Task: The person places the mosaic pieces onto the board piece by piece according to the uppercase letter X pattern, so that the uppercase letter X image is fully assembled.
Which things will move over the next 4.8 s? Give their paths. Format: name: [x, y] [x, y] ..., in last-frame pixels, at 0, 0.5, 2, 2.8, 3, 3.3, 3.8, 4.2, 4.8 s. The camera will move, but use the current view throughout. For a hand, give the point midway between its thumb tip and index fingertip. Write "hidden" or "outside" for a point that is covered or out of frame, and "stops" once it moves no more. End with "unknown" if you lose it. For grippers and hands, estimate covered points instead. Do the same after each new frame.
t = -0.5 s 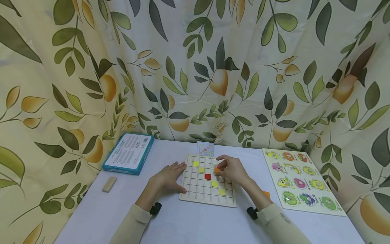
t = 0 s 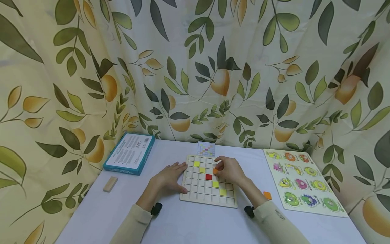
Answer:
orange square mosaic tile: [257, 194] [257, 194] [257, 194] [256, 195] [256, 194] [255, 193] [253, 192] [247, 185] [235, 179]
right hand: [222, 167] [223, 168] [249, 174] [263, 195] [262, 194] [262, 192] [259, 189] [253, 182] [242, 174]

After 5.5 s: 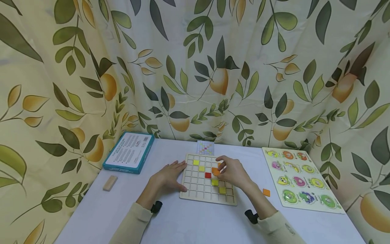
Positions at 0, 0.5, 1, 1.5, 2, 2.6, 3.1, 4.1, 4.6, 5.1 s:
orange square mosaic tile: [216, 174] [207, 175] [202, 178] stops
right hand: [223, 169] [213, 171] [208, 174] [208, 176] [209, 177] [215, 176] [232, 175] [260, 191] [268, 194] [276, 191]

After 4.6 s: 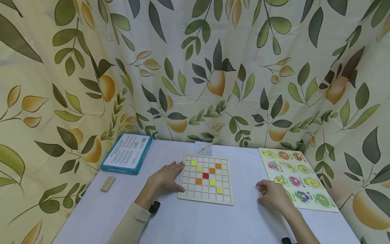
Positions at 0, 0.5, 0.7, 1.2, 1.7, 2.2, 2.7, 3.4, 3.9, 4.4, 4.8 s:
orange square mosaic tile: hidden [266, 192] [266, 192] [262, 191] [249, 181] [237, 178] [226, 175] [214, 174] [203, 176] [196, 179] [193, 183]
right hand: [264, 193] [272, 190] [274, 190] [271, 187] [256, 176] [244, 173] [233, 170] [219, 169] [209, 172] [202, 174] [198, 177]

